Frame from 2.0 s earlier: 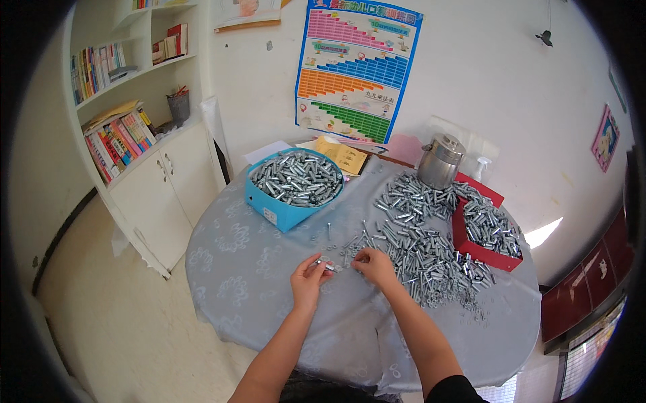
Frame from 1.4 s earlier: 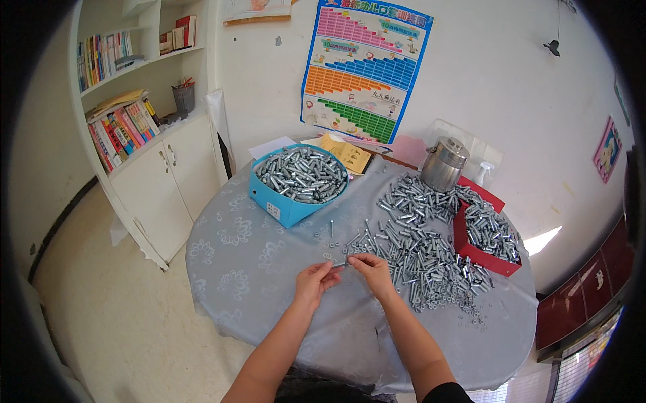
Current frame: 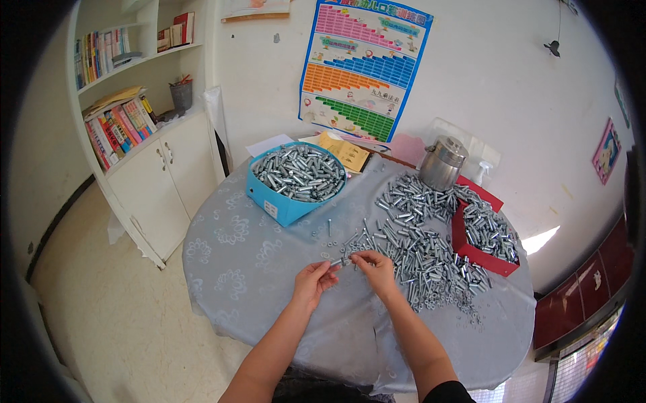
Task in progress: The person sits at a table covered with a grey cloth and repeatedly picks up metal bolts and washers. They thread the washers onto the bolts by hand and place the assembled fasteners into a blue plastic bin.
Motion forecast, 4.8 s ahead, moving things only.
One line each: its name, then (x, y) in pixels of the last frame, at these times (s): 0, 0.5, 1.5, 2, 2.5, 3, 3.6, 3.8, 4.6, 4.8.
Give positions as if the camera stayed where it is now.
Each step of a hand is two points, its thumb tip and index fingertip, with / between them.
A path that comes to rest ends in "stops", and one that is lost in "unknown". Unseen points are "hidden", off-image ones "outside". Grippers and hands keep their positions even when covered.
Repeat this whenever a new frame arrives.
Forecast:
small metal nut: hidden hidden hidden hidden (352, 254) (352, 265) (354, 270) (354, 265) (346, 268) (339, 272)
right hand: (355, 259)/(355, 257) (350, 263)/(349, 258) (353, 257)/(357, 252) (354, 268)/(356, 262) (354, 261)/(353, 254) (356, 266)/(355, 261) (357, 269)/(357, 269) (360, 264)/(355, 269) (354, 270)/(351, 266) (345, 275)/(344, 271)

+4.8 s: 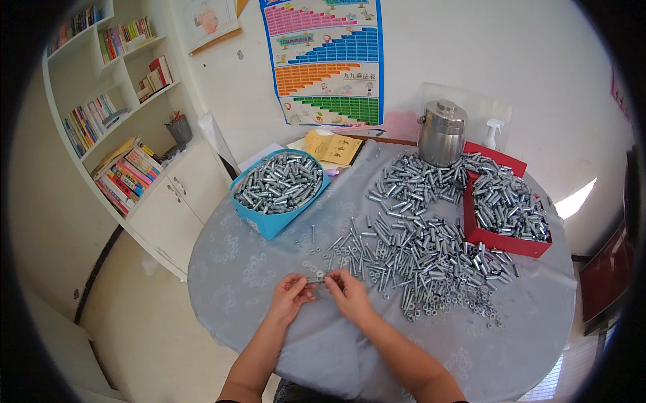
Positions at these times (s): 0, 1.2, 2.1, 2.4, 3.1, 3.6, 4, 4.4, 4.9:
silver sleeved bolt: (313, 280) (323, 277) (333, 268) (331, 269) (335, 273) (334, 273) (328, 270) (293, 210) hidden
small metal nut: (322, 280) (331, 277) (342, 269) (340, 268) (342, 272) (342, 274) (335, 268) (298, 207) hidden
left hand: (302, 279)/(306, 277) (311, 276)/(314, 275) (320, 269)/(322, 268) (320, 269)/(322, 269) (326, 270)/(328, 269) (324, 270)/(326, 270) (318, 270)/(320, 269) (286, 211)/(288, 210) (346, 254)/(340, 252)
right hand: (327, 283)/(328, 278) (334, 281)/(337, 275) (338, 278)/(342, 267) (341, 273)/(344, 266) (346, 272)/(349, 260) (347, 272)/(351, 257) (359, 270)/(362, 255) (355, 274)/(357, 260) (357, 272)/(358, 260)

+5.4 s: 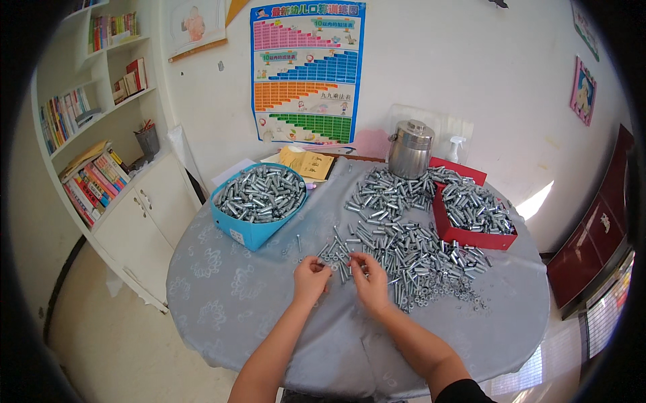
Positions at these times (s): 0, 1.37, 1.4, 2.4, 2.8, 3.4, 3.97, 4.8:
silver sleeved bolt: (325, 265) (335, 273) (335, 272) (313, 264) (326, 272) (311, 264) (295, 259) (304, 263)
left hand: (328, 267)/(324, 265) (328, 270)/(334, 272) (326, 268)/(332, 270) (303, 262)/(311, 263) (317, 266)/(324, 271) (301, 261)/(310, 265) (286, 259)/(293, 262) (294, 261)/(303, 264)
right hand: (354, 263)/(352, 256) (339, 277)/(339, 268) (339, 276)/(340, 266) (338, 289)/(338, 282) (342, 274)/(344, 271) (337, 273)/(337, 263) (322, 258)/(321, 256) (315, 252)/(312, 253)

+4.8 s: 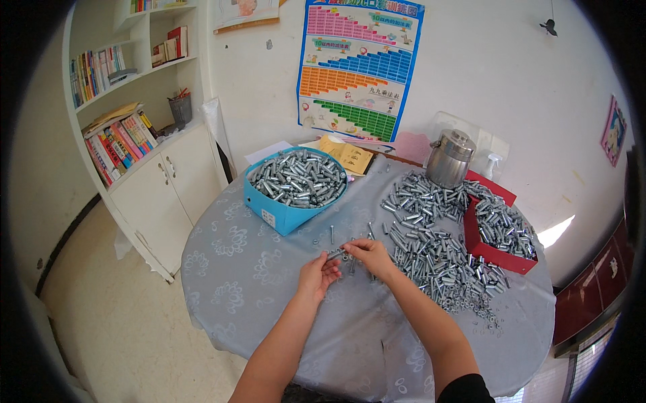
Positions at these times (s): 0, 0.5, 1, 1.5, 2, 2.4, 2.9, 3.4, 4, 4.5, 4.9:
silver sleeved bolt: (333, 256) (334, 255) (335, 255) (339, 258) (343, 258) (340, 254) (303, 188) hidden hidden hidden hidden
silver metal sleeve: hidden hidden hidden hidden hidden hidden hidden hidden hidden (386, 258) (376, 267)
right hand: (348, 246)/(344, 247) (347, 261)/(346, 254) (348, 253)/(347, 247) (351, 254)/(352, 258) (356, 260)/(356, 259) (386, 252)/(382, 261) (399, 261)/(400, 259) (427, 246)/(426, 245) (399, 248)/(402, 243) (390, 260)/(387, 249) (378, 270)/(377, 259)

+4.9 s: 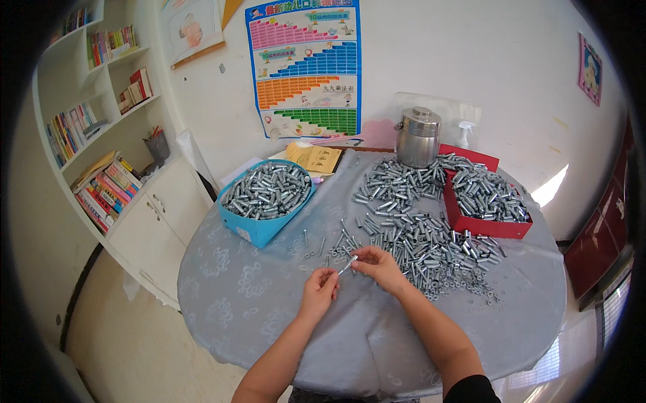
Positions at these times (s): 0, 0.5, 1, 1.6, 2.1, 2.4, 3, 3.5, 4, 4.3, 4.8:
silver bolt: (340, 272) (329, 274) hidden hidden (321, 275) (323, 274) (325, 262) (321, 261) (323, 263) stops
silver metal sleeve: (351, 262) hidden hidden hidden hidden hidden (326, 261) stops
left hand: (337, 274)/(337, 272) (324, 268)/(325, 272) (304, 262)/(303, 270) (315, 265)/(313, 271) (316, 268)/(317, 274) (319, 269)/(320, 273) (318, 267)/(323, 267) (315, 266)/(318, 266) (316, 266)/(318, 268) stops
right hand: (354, 265)/(351, 254) (348, 270)/(345, 263) (343, 262)/(342, 256) (341, 266)/(343, 259) (333, 265)/(333, 262) (331, 270)/(331, 267) (351, 242)/(349, 239) (352, 244)/(350, 240) (352, 245)/(351, 242) (342, 248)/(343, 245) (338, 250)/(336, 249)

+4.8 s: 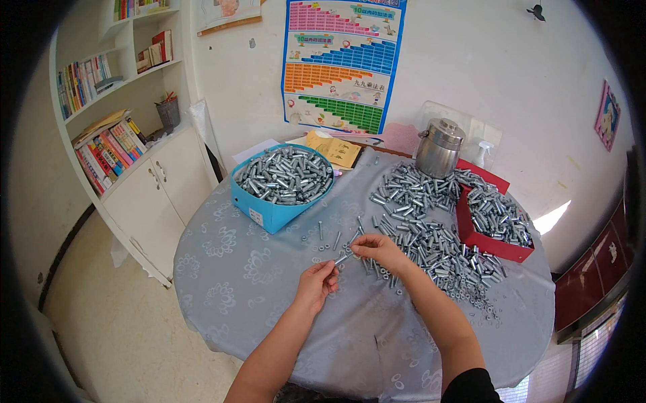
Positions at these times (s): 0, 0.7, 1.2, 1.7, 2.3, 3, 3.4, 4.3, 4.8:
right hand: (355, 247)/(352, 246) (356, 249)/(350, 248) (357, 254)/(352, 252) (357, 255)/(355, 253) (358, 254)/(356, 250) (367, 251)/(368, 244) (362, 262)/(359, 252) (369, 253)/(362, 263) (365, 256)/(358, 264)

